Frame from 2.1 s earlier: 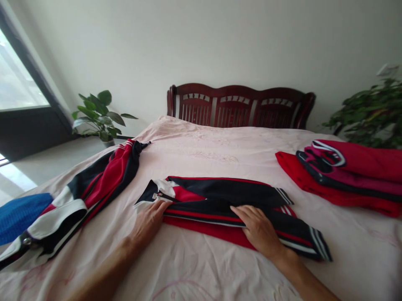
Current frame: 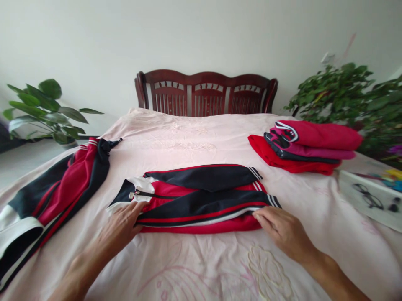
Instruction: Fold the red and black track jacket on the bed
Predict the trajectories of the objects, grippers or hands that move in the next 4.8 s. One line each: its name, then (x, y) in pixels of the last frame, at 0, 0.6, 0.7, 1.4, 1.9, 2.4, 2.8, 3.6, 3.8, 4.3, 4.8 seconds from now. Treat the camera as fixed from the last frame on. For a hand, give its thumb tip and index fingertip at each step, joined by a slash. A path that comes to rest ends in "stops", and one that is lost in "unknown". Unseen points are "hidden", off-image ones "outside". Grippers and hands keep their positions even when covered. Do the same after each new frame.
red and black track jacket with white collar: (195, 200) (198, 201) (199, 201) (204, 205) (200, 202) (201, 200) (202, 201) (209, 197) (210, 197) (211, 200) (208, 200)
left hand: (138, 221)/(147, 207) (134, 226)/(141, 221) (134, 226)/(142, 221) (125, 239)/(132, 240) (138, 222)/(139, 223) (137, 223)/(133, 225) (196, 204)/(195, 185) (201, 197)/(202, 185) (201, 197)/(201, 185) (198, 194)/(199, 187) (131, 184)/(137, 188)
right hand: (259, 215)/(254, 215) (279, 199)/(277, 192) (279, 200)/(276, 193) (276, 197)/(274, 188) (252, 216)/(243, 204) (252, 211)/(245, 195) (252, 210)/(247, 197) (236, 187)/(233, 177) (237, 189)/(233, 182) (237, 188)/(235, 180) (237, 188)/(236, 179)

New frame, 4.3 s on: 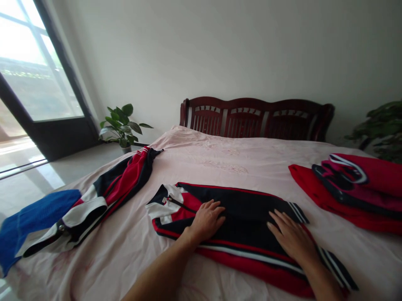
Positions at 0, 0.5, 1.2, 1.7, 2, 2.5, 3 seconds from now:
left hand: (225, 216)/(226, 209) (168, 190)/(171, 194) (165, 208)/(158, 211) (160, 208)/(158, 209) (164, 196)/(160, 203) (171, 187)/(170, 189) (166, 187)/(165, 189)

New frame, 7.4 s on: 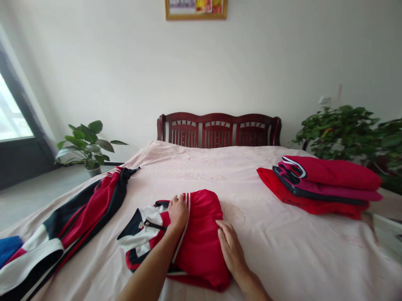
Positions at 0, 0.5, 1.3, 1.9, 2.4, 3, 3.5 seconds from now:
left hand: (183, 201)/(183, 195) (172, 202)/(174, 198) (178, 200)/(176, 202) (194, 204)/(191, 194) (195, 212)/(192, 199) (195, 212)/(192, 199) unknown
right hand: (221, 227)/(216, 218) (220, 228)/(217, 219) (220, 229)/(216, 220) (220, 229)/(216, 220) (220, 230)/(217, 220) (225, 230)/(221, 218) (230, 237)/(223, 223)

